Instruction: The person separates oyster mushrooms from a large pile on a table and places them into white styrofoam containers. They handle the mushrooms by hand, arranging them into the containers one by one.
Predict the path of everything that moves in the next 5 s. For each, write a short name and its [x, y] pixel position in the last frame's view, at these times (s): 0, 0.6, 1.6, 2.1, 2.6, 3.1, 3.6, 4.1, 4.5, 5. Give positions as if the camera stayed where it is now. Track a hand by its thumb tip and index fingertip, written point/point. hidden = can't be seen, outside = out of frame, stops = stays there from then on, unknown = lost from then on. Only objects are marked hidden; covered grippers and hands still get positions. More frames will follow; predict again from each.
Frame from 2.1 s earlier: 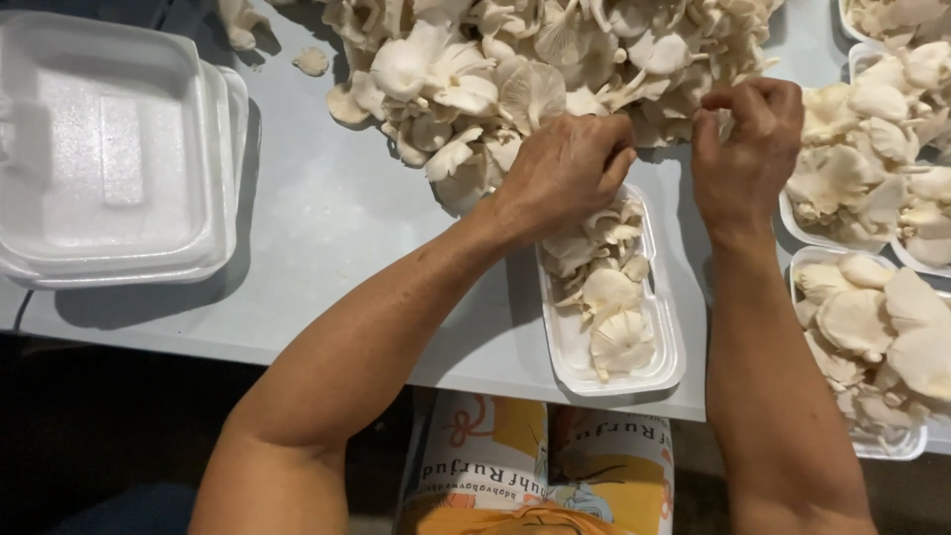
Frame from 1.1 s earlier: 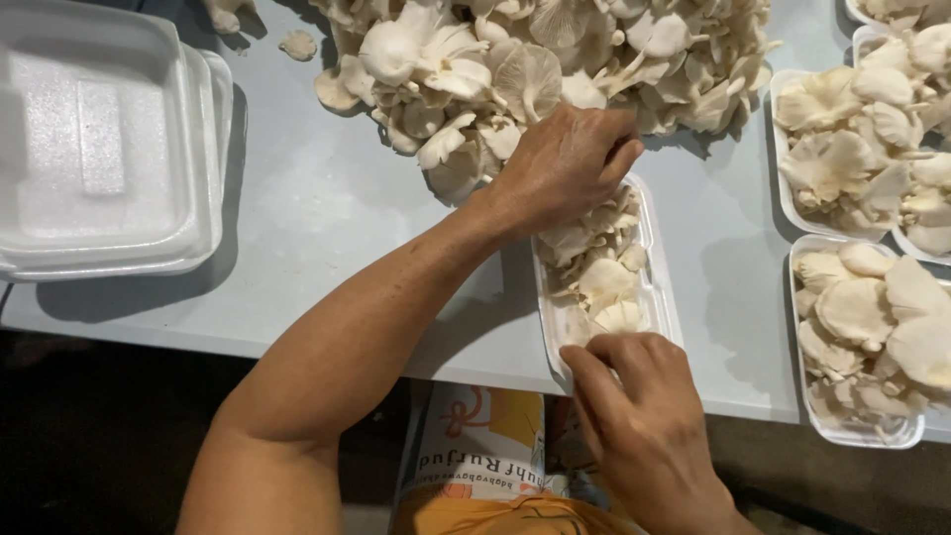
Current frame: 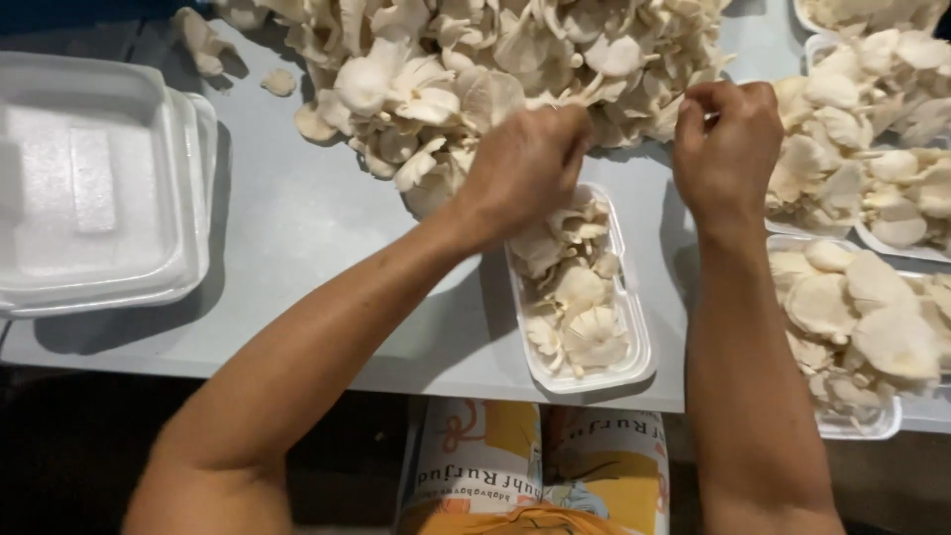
round white oyster mushroom: hidden hidden hidden hidden hidden hidden [545, 106] [619, 232] [572, 285] [554, 289]
left hand: [578, 134]/[576, 152] [549, 167]/[552, 165] [499, 87]/[512, 84] [456, 54]/[472, 43] [516, 163]/[522, 161] [494, 107]/[503, 105] [502, 117]/[516, 81] [512, 118]/[510, 124] [525, 126]/[528, 133] [492, 69]/[500, 75]
right hand: [690, 101]/[684, 97] [689, 108]/[690, 118] [690, 312]/[668, 291] [636, 115]/[624, 95] [587, 107]/[578, 97] [530, 122]/[532, 111] [548, 109]/[553, 102] [621, 250]/[622, 222] [561, 331]/[557, 306] [567, 352]/[550, 318]

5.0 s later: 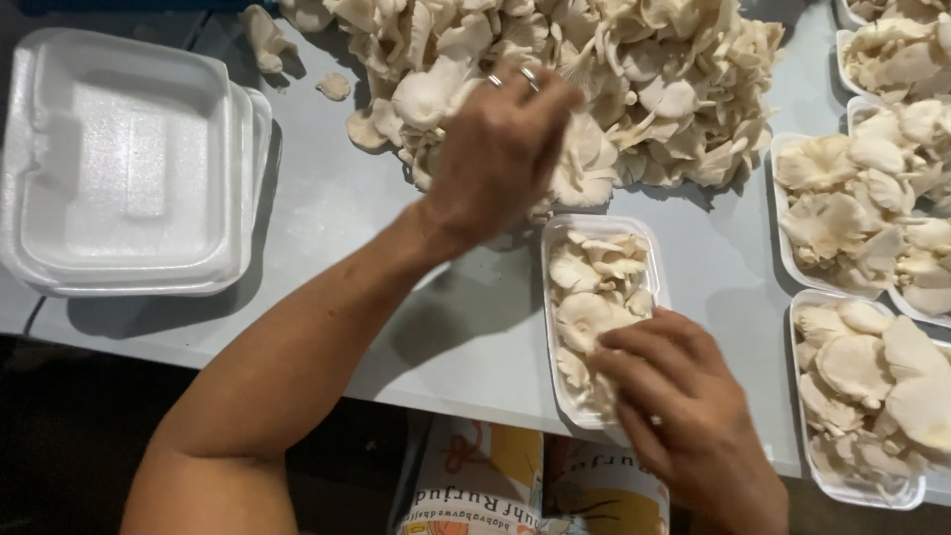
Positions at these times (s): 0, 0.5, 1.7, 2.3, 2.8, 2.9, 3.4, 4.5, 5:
round white oyster mushroom: [585, 320] [593, 300] stops
pale oval oyster mushroom: hidden hidden [447, 94] [566, 156] [727, 250] [735, 283] [681, 287] [666, 263] [666, 263]
left hand: [567, 103]/[572, 108] [476, 33]/[497, 14] [454, 101]/[433, 75] [586, 129]/[603, 104] [704, 236]/[736, 224] [710, 267]/[748, 266] [673, 260]/[675, 265] [637, 140]/[658, 156] [617, 123]/[633, 148]
right hand: [607, 388]/[595, 353] [679, 222]/[669, 216] [679, 215]/[667, 211] [675, 214]/[662, 214] [684, 206]/[667, 209] [683, 204]/[666, 209] [683, 207]/[664, 215] [736, 136]/[750, 130] [744, 167]/[739, 154]

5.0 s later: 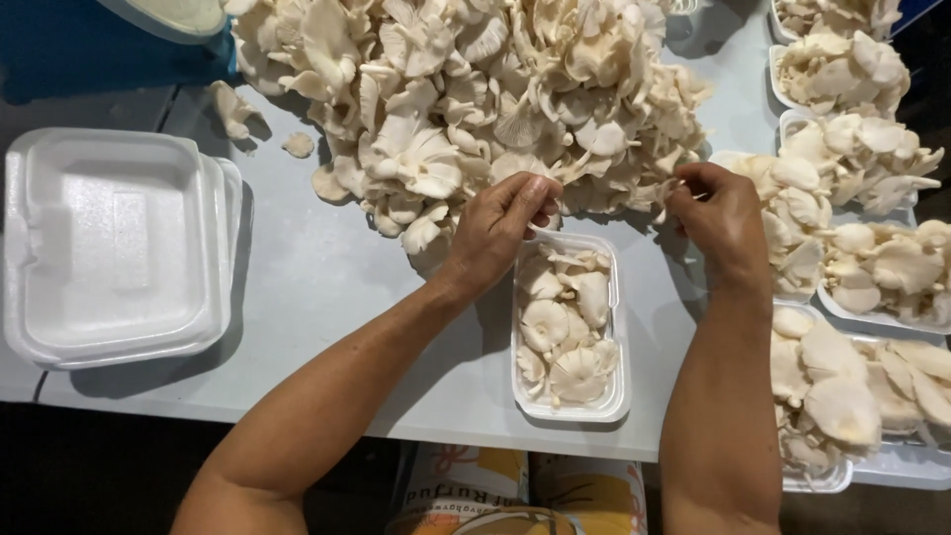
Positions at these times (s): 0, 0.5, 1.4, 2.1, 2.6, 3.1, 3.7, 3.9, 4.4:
small round-capped oyster mushroom: [669, 193] [661, 195] [553, 276] [553, 285] [553, 285] hidden hidden hidden hidden
small white stemmed mushroom: hidden hidden hidden [671, 210] [682, 196] [581, 288] [582, 296] stops
left hand: [539, 177]/[559, 194] [536, 176]/[556, 197] [542, 185]/[560, 205] [548, 187]/[561, 218] [579, 209]/[598, 225] [581, 227]/[613, 226] [580, 285]/[606, 248] [571, 291]/[609, 250] [571, 290]/[610, 248]
right hand: [671, 194]/[668, 181] [664, 166]/[658, 195] [548, 272]/[574, 275] [670, 209]/[681, 218] [677, 210]/[688, 201] [592, 280]/[591, 272] [621, 267]/[609, 259] [721, 189]/[709, 175] [684, 189]/[686, 184]

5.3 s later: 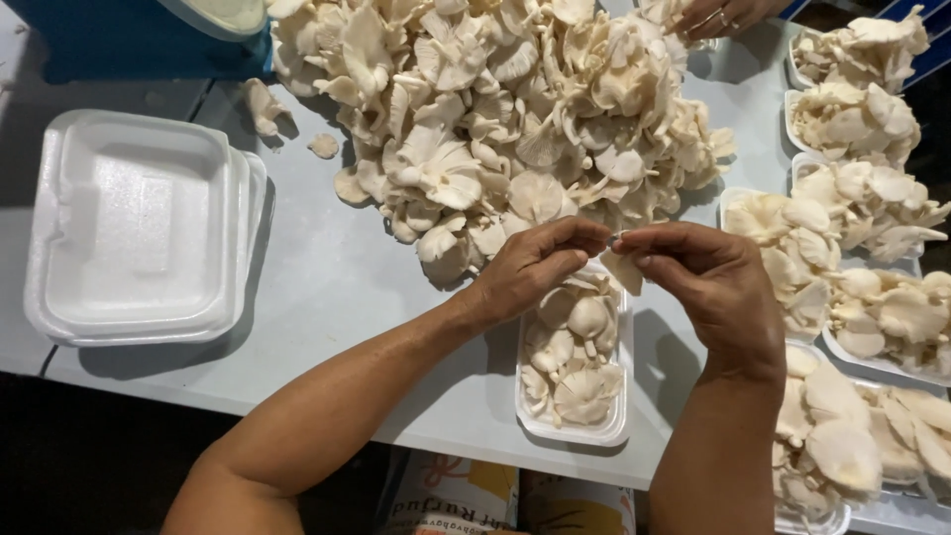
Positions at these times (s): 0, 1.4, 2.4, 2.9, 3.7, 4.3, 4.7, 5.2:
cream oyster mushroom sprig: hidden [685, 250] [677, 268] [576, 334] [591, 317] stops
small round white mushroom cap: hidden hidden hidden [687, 261] [691, 246] [671, 327] [582, 356] [581, 355]
left hand: [580, 254]/[608, 235] [608, 279]/[624, 258] [601, 272]/[625, 264] [579, 298]/[633, 252] [601, 346]/[632, 267] [603, 348]/[624, 262] stops
right hand: [637, 261]/[630, 236] [690, 238]/[707, 231] [698, 292]/[700, 283] [586, 362]/[598, 352] [693, 248]/[697, 232] [657, 327]/[674, 302] [616, 354]/[614, 345] [635, 366]/[614, 351]

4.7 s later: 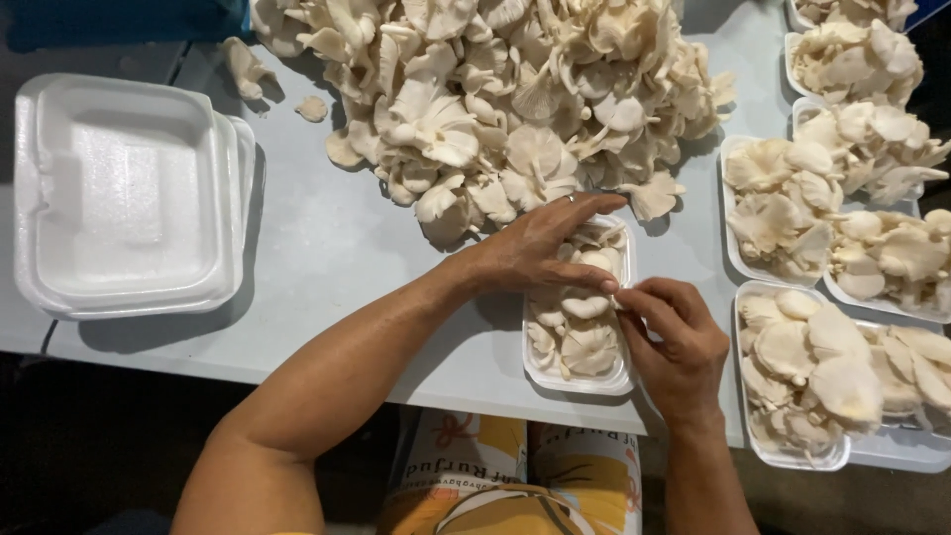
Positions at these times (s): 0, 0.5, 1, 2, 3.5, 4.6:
flat beige oyster mushroom: [654, 195] [654, 195] [651, 197] [612, 287] stops
tiny stemmed mushroom: hidden hidden hidden [683, 200] [610, 256] [610, 246]
left hand: [611, 295]/[626, 202] [612, 296]/[624, 206] [625, 245]/[637, 197] [617, 227]/[639, 198] [591, 283]/[634, 209] [593, 283]/[622, 247]
right hand: [621, 303]/[620, 293] [640, 314]/[619, 300] [675, 215]/[662, 181] [619, 283]/[607, 260] [632, 278]/[634, 262] [649, 267]/[637, 230]

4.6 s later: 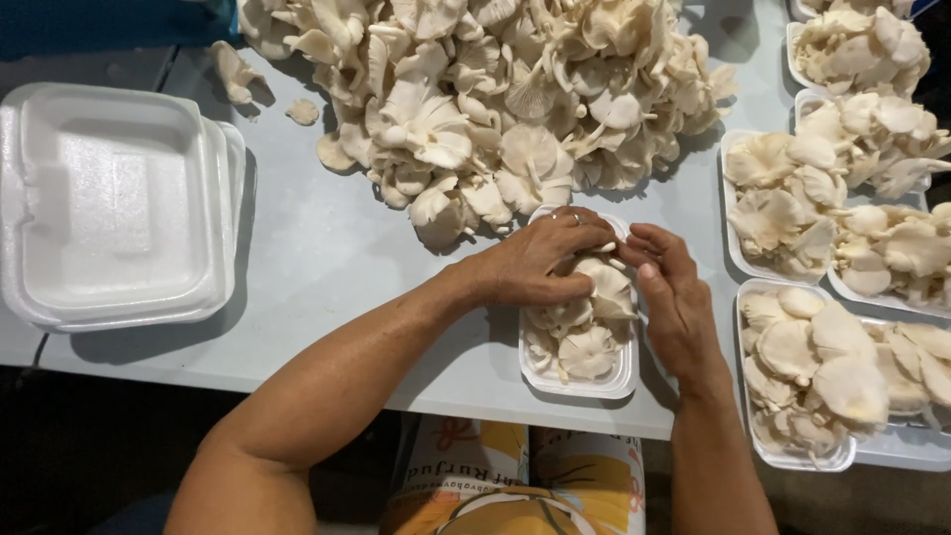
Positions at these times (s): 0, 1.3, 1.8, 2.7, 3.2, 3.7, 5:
long-stemmed oyster mushroom cluster: hidden [694, 129] [668, 170] [622, 196] [612, 222] [604, 237] [600, 237]
left hand: [590, 285]/[620, 247] [581, 189]/[617, 174] [587, 196]/[600, 166] [588, 215]/[620, 152] [591, 205]/[602, 183] [581, 219]/[572, 216] [604, 247]/[596, 228]
right hand: [647, 267]/[634, 229] [697, 122]/[700, 127] [698, 164]/[695, 170] [676, 186]/[666, 189] [654, 216]/[666, 191] [624, 247]/[624, 241] [617, 240]/[610, 225]

